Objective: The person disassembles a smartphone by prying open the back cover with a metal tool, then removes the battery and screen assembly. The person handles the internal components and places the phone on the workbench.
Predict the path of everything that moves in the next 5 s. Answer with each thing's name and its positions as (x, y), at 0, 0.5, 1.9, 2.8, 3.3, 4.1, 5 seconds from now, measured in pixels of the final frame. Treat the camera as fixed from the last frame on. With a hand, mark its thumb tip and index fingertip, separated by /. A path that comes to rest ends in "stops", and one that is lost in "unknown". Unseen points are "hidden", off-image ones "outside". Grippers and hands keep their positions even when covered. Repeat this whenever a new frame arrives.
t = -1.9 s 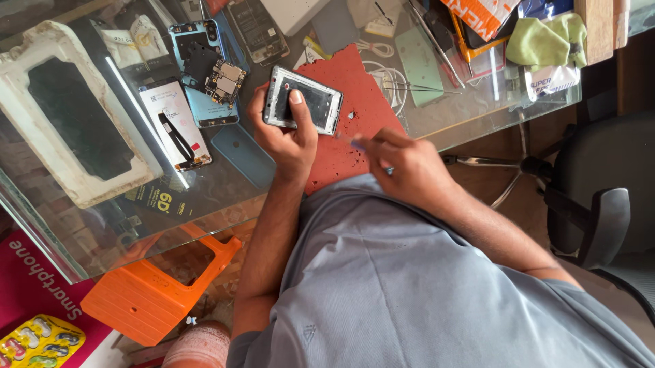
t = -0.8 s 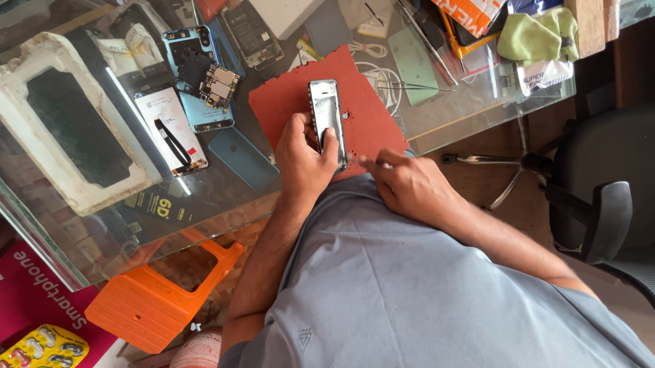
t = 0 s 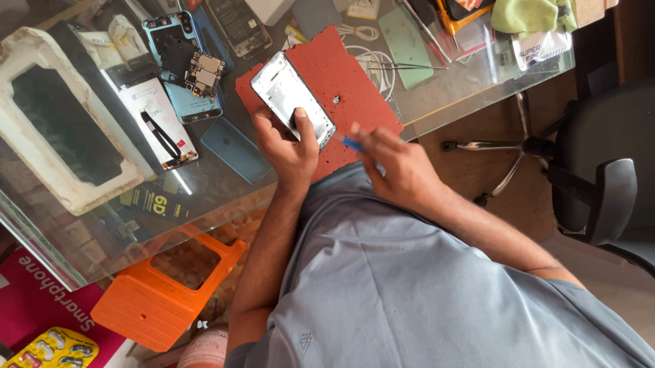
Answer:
smartphone chassis with battery: (293, 100) (294, 94) (290, 90) (288, 93) (284, 98) (282, 117) (282, 112)
blue-handled pry tool: (358, 147) (373, 123) (357, 147) (339, 84) (325, 55) (300, 74) (398, 95)
left hand: (300, 111)/(282, 103) (301, 104)/(276, 86) (298, 110)/(267, 82) (303, 109)/(274, 81) (305, 110)/(277, 83) (304, 110)/(276, 83) (329, 130)/(286, 89)
right hand: (366, 159)/(351, 133) (363, 127)/(371, 119) (342, 158)/(342, 147) (328, 94)/(329, 80) (310, 63)/(310, 52) (289, 79)/(288, 68) (385, 101)/(395, 87)

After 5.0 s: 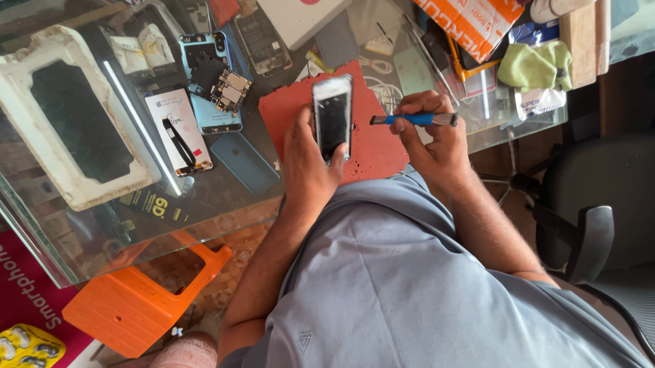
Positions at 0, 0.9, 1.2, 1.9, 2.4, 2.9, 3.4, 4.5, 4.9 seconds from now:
smartphone chassis with battery: (333, 119) (337, 157) (352, 150) (352, 150) (352, 150) (352, 150) (345, 139) (315, 136) (315, 132)
blue-handled pry tool: (413, 120) (408, 71) stops
orange and white Mercury packet: (473, 22) (473, 22) (449, 2) (285, 138) (179, 161) (238, 157) (228, 166) stops
replacement phone screen with ribbon cable: hidden hidden hidden hidden (364, 120) (400, 108) (389, 126) (434, 126) (432, 130)
left hand: (344, 146)/(310, 104) (331, 116)/(325, 94) (332, 115)/(318, 83) (299, 118)/(257, 69) (162, 223)/(134, 111) (263, 133)/(228, 114) (351, 122)/(322, 105) (312, 160)/(277, 84) (314, 157)/(276, 78)
right hand: (400, 124)/(410, 112) (429, 59)/(439, 27) (444, 46)/outside (353, 131)/(356, 61) (395, 113)/(387, 91) (423, 99)/(424, 86) (399, 130)/(388, 97) (425, 164)/(440, 82) (423, 169)/(436, 89)

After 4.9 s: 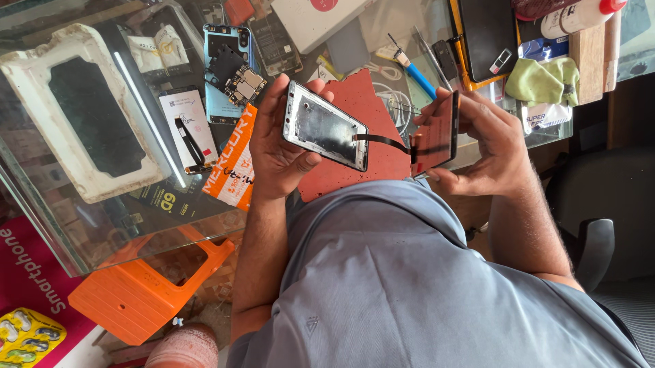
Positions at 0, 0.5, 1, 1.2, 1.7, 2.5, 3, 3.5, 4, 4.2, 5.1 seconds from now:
smartphone chassis with battery: (326, 127) (323, 119) (338, 124) (338, 126) (362, 138) (363, 140) (359, 138) (350, 128) (342, 128) (344, 128) (335, 127)
replacement phone screen with ribbon cable: (436, 134) (426, 141) (429, 134) (427, 136) (408, 137) (379, 135) (372, 133) (360, 123) (354, 125) (355, 125) (348, 122)
left hand: (320, 157)/(285, 79) (321, 155)/(283, 78) (348, 161)/(313, 81) (349, 161)/(315, 82) (370, 176)/(347, 93) (381, 170)/(360, 92) (364, 154)/(348, 80) (330, 114)/(322, 66) (325, 118)/(321, 70) (329, 116)/(322, 70) (330, 113)/(310, 68)
right hand: (426, 172)/(441, 94) (421, 178)/(432, 97) (426, 173)/(436, 91) (427, 179)/(435, 93) (407, 172)/(411, 94) (379, 168)/(386, 101) (370, 167)/(369, 112) (409, 184)/(377, 116) (388, 163)/(372, 139) (396, 196)/(385, 140) (385, 185)/(378, 149)

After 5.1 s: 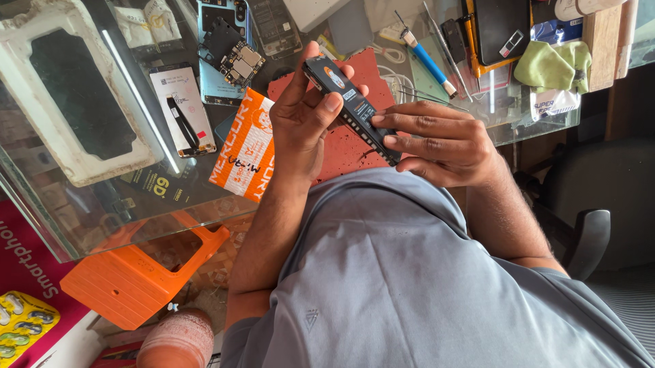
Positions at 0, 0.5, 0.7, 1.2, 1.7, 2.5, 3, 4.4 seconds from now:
smartphone chassis with battery: (352, 112) (349, 111) (348, 110) (337, 124) (342, 113) (333, 123) (335, 122) (333, 110)
replacement phone screen with ribbon cable: (355, 107) (352, 106) (351, 104) (356, 99) (368, 91) (343, 107) (339, 112) (336, 104)
left hand: (337, 96)/(315, 47) (336, 97)/(310, 47) (334, 97)/(309, 49) (325, 121)/(297, 58) (323, 119)/(298, 59) (316, 125)/(291, 59) (313, 127)/(288, 57) (310, 109)/(288, 47)
right hand: (393, 175)/(387, 136) (397, 156)/(385, 132) (403, 143)/(392, 124) (411, 144)/(414, 149) (416, 126)/(422, 133) (392, 159)/(399, 152) (389, 159)/(396, 161) (390, 152)/(383, 155)

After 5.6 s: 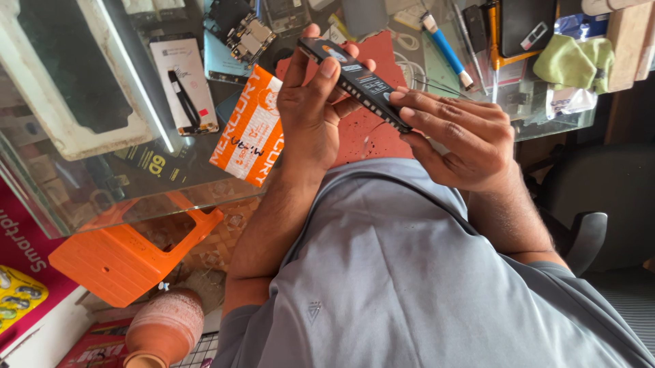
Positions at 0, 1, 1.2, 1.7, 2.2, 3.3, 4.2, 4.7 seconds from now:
smartphone chassis with battery: (355, 88) (392, 84) (387, 90) (390, 95) (388, 149) (385, 151) (472, 104) (449, 116)
left hand: (328, 64)/(316, 28) (331, 96)/(329, 79) (328, 101)/(328, 89) (331, 108)/(332, 97) (366, 115)/(413, 104) (379, 127)/(400, 115) (449, 113)/(467, 82) (434, 111)/(450, 82)
right hand: (403, 126)/(407, 109) (467, 68)/(479, 33) (464, 73)/(471, 40) (463, 82)/(468, 59) (417, 108)/(412, 85) (409, 124)/(423, 112) (484, 114)/(490, 112) (469, 113)/(481, 110)

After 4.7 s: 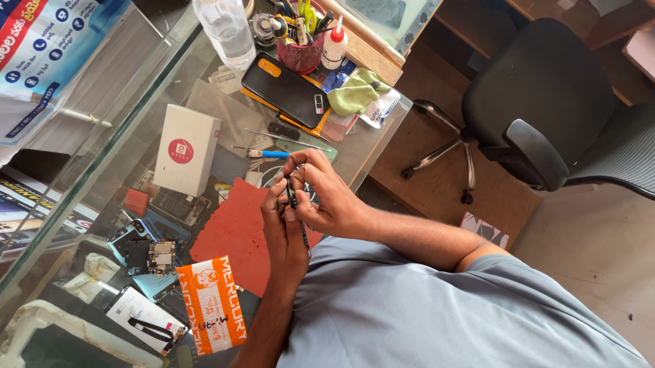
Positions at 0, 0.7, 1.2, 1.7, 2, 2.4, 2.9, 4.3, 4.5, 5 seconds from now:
smartphone chassis with battery: (295, 204) (290, 241) (295, 243) (295, 240) (293, 242) (287, 240) (278, 234) (280, 255) (283, 254) (293, 256)
replacement phone screen with ribbon cable: hidden (285, 245) (290, 248) (289, 244) (292, 246) (289, 243) (279, 239) (274, 260) (273, 261) (262, 281)
left hand: (289, 207)/(283, 182) (277, 227)/(271, 198) (285, 234)/(268, 201) (308, 241)/(267, 206) (312, 247)/(266, 208) (316, 248)/(260, 212) (311, 244)/(257, 220) (278, 260)/(244, 207) (280, 258)/(242, 208) (286, 268)/(228, 228)
right hand: (299, 196)/(300, 191) (289, 233)/(266, 202) (295, 229)/(280, 206) (294, 221)/(277, 214) (292, 217)/(271, 216) (291, 221)/(269, 217) (275, 228)/(270, 225) (322, 306)/(250, 215) (320, 300)/(251, 213) (350, 294)/(262, 201)

